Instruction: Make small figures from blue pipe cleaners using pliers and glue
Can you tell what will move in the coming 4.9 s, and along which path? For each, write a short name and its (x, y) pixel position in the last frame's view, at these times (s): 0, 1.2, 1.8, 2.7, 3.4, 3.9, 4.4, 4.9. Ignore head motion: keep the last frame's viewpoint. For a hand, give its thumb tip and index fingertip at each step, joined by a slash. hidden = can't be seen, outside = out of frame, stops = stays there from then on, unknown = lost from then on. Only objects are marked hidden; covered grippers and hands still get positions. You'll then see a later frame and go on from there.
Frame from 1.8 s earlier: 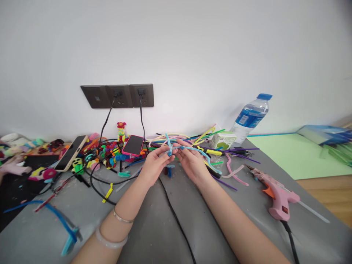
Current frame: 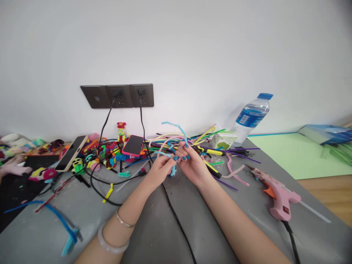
light blue pipe cleaner: (177, 154) (172, 149) (167, 146) (159, 139) (164, 142) (165, 145) (166, 148) (160, 146)
yellow and black pliers: (211, 158) (211, 158) (204, 152) (224, 136) (189, 152) (189, 157) (191, 159) (193, 152)
left hand: (180, 158)/(172, 167) (171, 152)/(169, 157) (168, 153)/(167, 153) (160, 145)/(159, 145) (164, 147)/(163, 147) (167, 148)/(165, 149) (170, 150)/(168, 151) (165, 148)/(164, 150)
right hand: (184, 143)/(180, 145) (185, 143)/(180, 142) (193, 156)/(201, 147) (237, 124)/(214, 129) (192, 161)/(183, 150) (190, 164)/(181, 152) (190, 165)/(182, 158) (191, 159)/(185, 147)

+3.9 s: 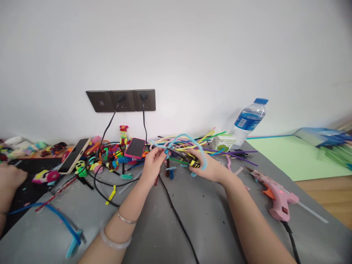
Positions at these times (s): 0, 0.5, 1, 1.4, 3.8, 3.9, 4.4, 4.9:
yellow and black pliers: (190, 159) (192, 162) (194, 154) (194, 153) (208, 156) (208, 156) (198, 155) (207, 153)
right hand: (191, 166)/(183, 154) (192, 167)/(184, 160) (193, 161)/(186, 149) (192, 157)/(193, 145) (162, 162)/(166, 164) (181, 151)/(188, 154) (194, 162)/(198, 152) (204, 157)/(206, 151)

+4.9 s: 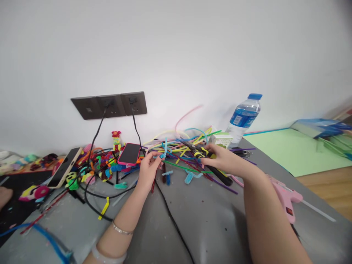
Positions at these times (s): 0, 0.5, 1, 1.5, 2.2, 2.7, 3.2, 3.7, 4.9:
light blue pipe cleaner: (164, 151) (158, 149) (160, 150) (163, 151) (165, 152) (166, 152) (165, 152) (166, 152) (123, 157)
yellow and black pliers: (202, 155) (194, 159) (184, 163) (188, 162) (189, 164) (190, 163) (190, 163) (191, 163) (201, 155)
left hand: (163, 155)/(162, 155) (158, 152)/(157, 153) (159, 153)/(157, 153) (162, 155)/(160, 154) (162, 155)/(160, 154) (163, 156)/(162, 153) (161, 155)/(161, 153) (163, 156)/(162, 154) (130, 148)/(128, 161)
right hand: (201, 160)/(202, 152) (193, 167)/(193, 157) (184, 172)/(186, 162) (189, 168)/(183, 158) (190, 170)/(186, 163) (191, 169)/(187, 164) (191, 170)/(186, 164) (191, 169)/(187, 165) (198, 160)/(194, 150)

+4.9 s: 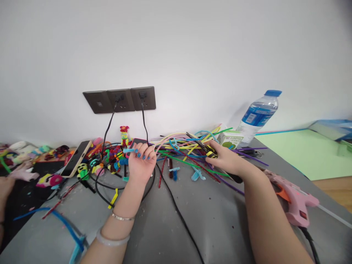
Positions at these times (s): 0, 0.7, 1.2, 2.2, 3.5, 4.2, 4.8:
light blue pipe cleaner: (132, 151) (173, 155) (174, 148) (175, 151) (179, 154) (181, 155) (178, 155)
yellow and black pliers: (210, 153) (208, 155) (221, 156) stops
left hand: (138, 143)/(136, 155) (175, 155)/(177, 167) (174, 154)/(177, 165) (176, 158)/(174, 152) (179, 159)/(177, 157) (180, 159)/(177, 160) (178, 156)/(176, 157)
right hand: (206, 158)/(202, 147) (200, 151)/(206, 147) (183, 153)/(175, 149) (183, 158)/(179, 157) (181, 153)/(179, 152) stops

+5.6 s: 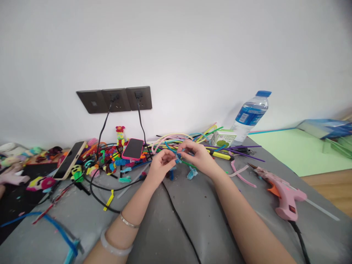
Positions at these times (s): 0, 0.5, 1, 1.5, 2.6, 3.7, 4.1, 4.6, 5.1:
light blue pipe cleaner: (178, 157) (177, 154) (172, 154) (172, 154) (187, 142) (176, 151) (175, 153) (172, 152) (177, 148)
small folded light blue pipe cleaner piece: (191, 175) (191, 175) (191, 175) (191, 175) (185, 163) (172, 154) stops
left hand: (179, 160)/(175, 158) (179, 157)/(177, 158) (172, 153)/(170, 154) (172, 153)/(169, 154) (180, 166)/(183, 163) (174, 155)/(173, 151) (173, 153)/(172, 152) (171, 153)/(170, 152) (169, 151)/(169, 150)
right hand: (179, 152)/(178, 153) (178, 151)/(177, 152) (177, 152)/(172, 154) (178, 153)/(174, 153) (187, 141)/(188, 142) (174, 151)/(176, 153) (174, 153)/(175, 154) (174, 153)/(174, 154) (177, 147)/(180, 147)

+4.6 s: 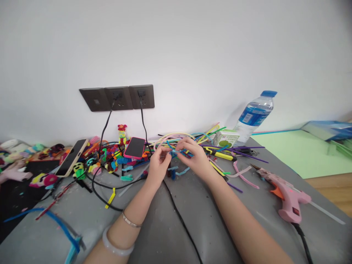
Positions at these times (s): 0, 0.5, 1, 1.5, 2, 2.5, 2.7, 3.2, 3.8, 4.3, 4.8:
right hand: (177, 152)/(176, 153) (180, 146)/(182, 147) (179, 147)/(182, 147) (181, 148)/(182, 148) (183, 148)/(184, 150) (183, 150)/(181, 151) (181, 150)/(178, 142) (178, 149)/(180, 152) (178, 149)/(180, 154) (177, 149)/(181, 151) (178, 148)/(174, 147)

